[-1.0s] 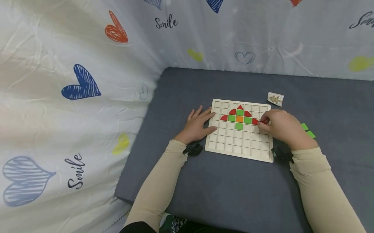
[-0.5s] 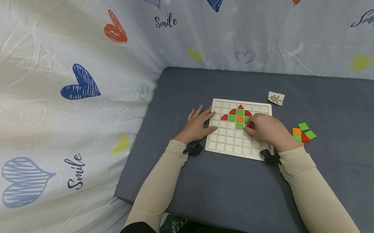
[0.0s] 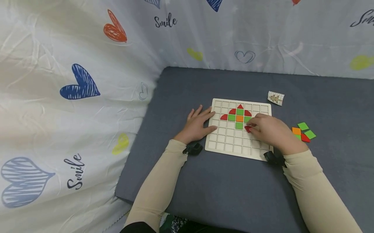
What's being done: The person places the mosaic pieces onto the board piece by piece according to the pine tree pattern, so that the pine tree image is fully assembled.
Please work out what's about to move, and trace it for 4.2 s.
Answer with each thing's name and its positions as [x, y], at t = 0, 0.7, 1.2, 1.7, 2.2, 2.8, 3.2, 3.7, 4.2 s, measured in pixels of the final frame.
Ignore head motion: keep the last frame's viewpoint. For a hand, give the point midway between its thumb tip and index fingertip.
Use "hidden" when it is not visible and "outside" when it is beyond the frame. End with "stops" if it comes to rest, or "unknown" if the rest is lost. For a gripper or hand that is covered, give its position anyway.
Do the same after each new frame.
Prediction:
red quarter-circle tile: hidden hidden hidden hidden [301, 156] [301, 156] [301, 154] [302, 151] [293, 150]
right hand: [246, 129] [247, 129] [246, 130] [254, 128] [272, 129] [290, 145] [296, 153] [300, 153] [290, 152]

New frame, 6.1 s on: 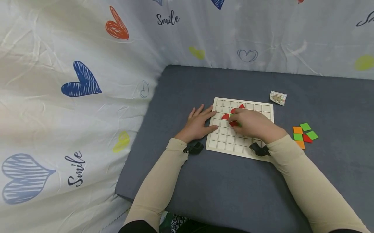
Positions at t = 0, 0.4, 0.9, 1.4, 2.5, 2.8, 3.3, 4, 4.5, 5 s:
orange square tile: [297, 130] [297, 130] [297, 130] [297, 130] [297, 130] [298, 130] [298, 130] [298, 130] [291, 130] [283, 130]
right hand: [231, 127] [231, 127] [231, 126] [231, 128] [259, 130] [270, 132] [287, 133] [295, 130] [288, 131] [280, 130]

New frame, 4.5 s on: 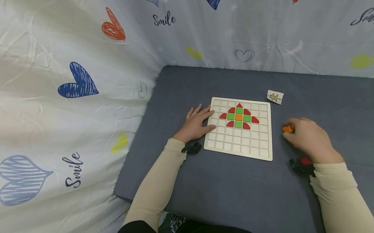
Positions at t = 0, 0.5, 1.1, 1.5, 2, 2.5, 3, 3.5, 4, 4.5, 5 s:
orange square tile: [288, 129] [280, 128] [251, 130] [241, 133] [238, 133] stops
green square tile: [294, 135] [294, 135] [294, 135] [294, 135] [294, 135] [294, 135] [294, 135] [294, 135] [294, 135] [293, 135] [285, 134]
right hand: [285, 129] [277, 129] [249, 132] [239, 135] [236, 135] [241, 136] [256, 134] [278, 133] [291, 134] [290, 134] [281, 134]

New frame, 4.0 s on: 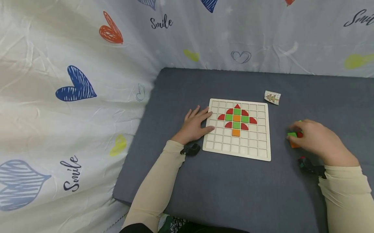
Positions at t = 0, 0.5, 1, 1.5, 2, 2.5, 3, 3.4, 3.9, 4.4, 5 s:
green square tile: [292, 135] [291, 135] [282, 134] [269, 131] [251, 129] [234, 130] [228, 132] stops
right hand: [289, 134] [288, 134] [279, 135] [265, 132] [246, 130] [231, 132] [224, 133] [224, 133] [229, 131] [244, 127] [268, 124]

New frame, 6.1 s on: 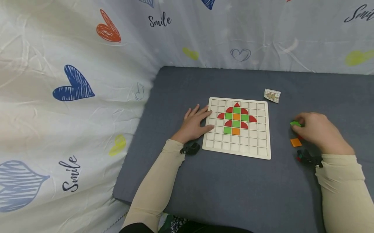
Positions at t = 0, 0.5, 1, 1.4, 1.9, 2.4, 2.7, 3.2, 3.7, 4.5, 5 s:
green square tile: [295, 124] [286, 124] [267, 125] [253, 130] [247, 132] [244, 132] stops
right hand: [295, 123] [284, 123] [265, 126] [250, 131] [244, 134] [242, 134] [242, 134] [260, 131] [284, 131] [300, 137] [297, 137]

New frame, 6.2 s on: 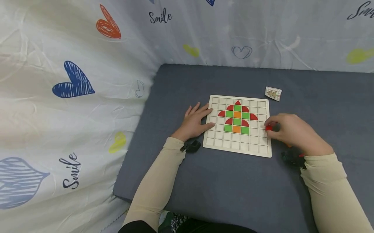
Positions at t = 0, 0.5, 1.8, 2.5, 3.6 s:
red quarter-circle tile: [269, 128] [255, 131] stops
red quarter-circle tile: [302, 155] hidden hidden hidden [291, 144]
right hand: [265, 130] [252, 133] [261, 136] [289, 148] [288, 147]

